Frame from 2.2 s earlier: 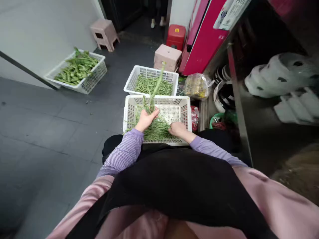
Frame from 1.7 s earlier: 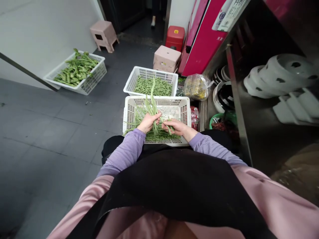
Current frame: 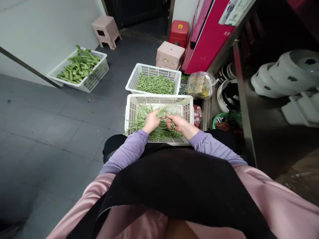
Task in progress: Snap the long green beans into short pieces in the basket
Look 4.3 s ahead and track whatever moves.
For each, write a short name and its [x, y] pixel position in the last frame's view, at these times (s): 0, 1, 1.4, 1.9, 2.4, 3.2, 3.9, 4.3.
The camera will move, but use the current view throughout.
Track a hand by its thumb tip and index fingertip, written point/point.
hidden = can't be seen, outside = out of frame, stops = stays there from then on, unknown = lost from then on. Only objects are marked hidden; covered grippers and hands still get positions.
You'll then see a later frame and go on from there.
bunch of long green beans: [159, 115] [157, 122] [155, 120] [153, 109] [149, 110] [151, 112] [163, 124] [152, 118]
handful of short green bean pieces: [173, 125] [188, 101] [187, 100] [177, 124] [175, 127] [174, 127] [175, 130] [177, 125]
left hand: [163, 115]/[161, 116] [167, 117]/[168, 121] [166, 118]/[166, 123] [162, 111]/[161, 117] [152, 100]/[151, 105] [160, 106]/[157, 110] [165, 125]/[164, 125] [162, 115]/[158, 115]
right hand: [164, 114]/[166, 116] [180, 94]/[183, 98] [179, 95]/[181, 98] [170, 113]/[175, 116] [166, 119]/[168, 124] [163, 118]/[166, 122] [165, 120]/[167, 122] [169, 116]/[170, 117]

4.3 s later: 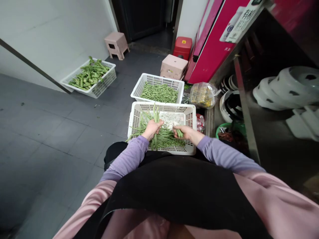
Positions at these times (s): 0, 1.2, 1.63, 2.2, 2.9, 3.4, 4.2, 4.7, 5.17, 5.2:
bunch of long green beans: [156, 125] [136, 155] [141, 149] [148, 141] [158, 128] [154, 127] [159, 129] [160, 129] [166, 130] [166, 130]
handful of short green bean pieces: [179, 133] hidden hidden hidden hidden hidden [178, 140] hidden hidden hidden
left hand: [165, 122]/[161, 122] [141, 149]/[142, 148] unknown

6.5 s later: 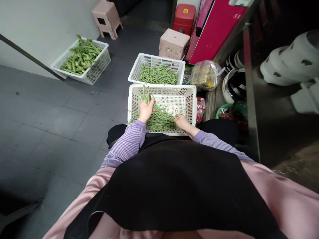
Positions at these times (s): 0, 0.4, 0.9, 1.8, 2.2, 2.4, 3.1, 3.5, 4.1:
bunch of long green beans: [149, 104] [152, 108] [152, 106] [175, 133] [158, 111] [153, 109] [163, 112] [162, 110] [152, 110]
handful of short green bean pieces: hidden [174, 122] [174, 121] [177, 120] [178, 119] [178, 120] [180, 116] [174, 120] [177, 124]
left hand: [154, 96]/[152, 101] [155, 95]/[154, 104] [156, 96]/[155, 101] [180, 127]/[176, 124] [167, 104]/[163, 107] [162, 102]/[158, 105] [169, 110]/[164, 116] [168, 111]/[165, 115] [149, 96]/[155, 97]
right hand: [173, 122]/[175, 122] [166, 115]/[169, 120] [165, 116]/[169, 119] [173, 108]/[178, 110] [166, 111]/[168, 116] [167, 111]/[172, 115] [178, 100]/[179, 108] [164, 111]/[167, 114] [165, 118]/[169, 118]

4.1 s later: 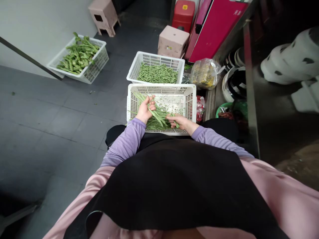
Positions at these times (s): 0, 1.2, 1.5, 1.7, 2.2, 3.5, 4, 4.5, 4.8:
bunch of long green beans: [152, 110] [155, 112] [158, 109] [157, 112] [147, 108] [147, 106] [163, 116] [147, 108] [148, 110]
handful of short green bean pieces: [176, 124] hidden hidden [179, 121] [177, 120] [172, 118] [172, 121] [169, 100] hidden
left hand: [148, 96]/[154, 96] [155, 99]/[157, 99] [157, 97]/[158, 104] [158, 98]/[157, 105] [146, 93]/[146, 100] [155, 102]/[153, 106] [163, 118]/[164, 116] [156, 102]/[152, 108] [147, 94]/[151, 98]
right hand: [165, 118]/[168, 117] [161, 116]/[164, 118] [168, 115]/[169, 116] [169, 115]/[170, 118] [165, 112]/[169, 116] [163, 105]/[167, 111] [160, 113]/[161, 115] [163, 87]/[165, 91] [155, 90]/[158, 91]

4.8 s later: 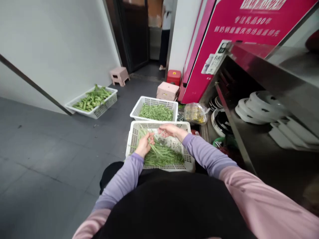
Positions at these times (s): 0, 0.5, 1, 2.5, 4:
single green bean: hidden hidden hidden [173, 153] [166, 150]
left hand: [150, 129]/[154, 133] [147, 130]/[150, 134] [156, 139]/[158, 144] [174, 153]/[171, 154] [159, 132]/[159, 139]
right hand: [158, 126]/[160, 127] [160, 150]/[164, 157] [176, 134]/[181, 141] unknown

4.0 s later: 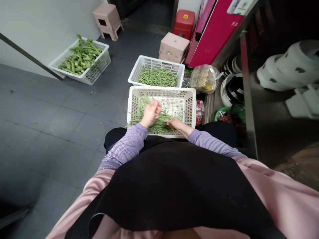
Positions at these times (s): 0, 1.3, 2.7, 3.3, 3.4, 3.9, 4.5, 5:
single green bean: [165, 118] [172, 116] [179, 122] [173, 125] [168, 115] [160, 111] [177, 126] [177, 128]
left hand: [158, 98]/[159, 107] [169, 112]/[165, 112] [176, 123]/[172, 126] [163, 130]/[161, 129] [165, 133]/[161, 131] [163, 123]/[162, 127] [172, 119]/[167, 121] [167, 105]/[164, 109]
right hand: [163, 120]/[169, 122] [173, 108]/[176, 114] unknown

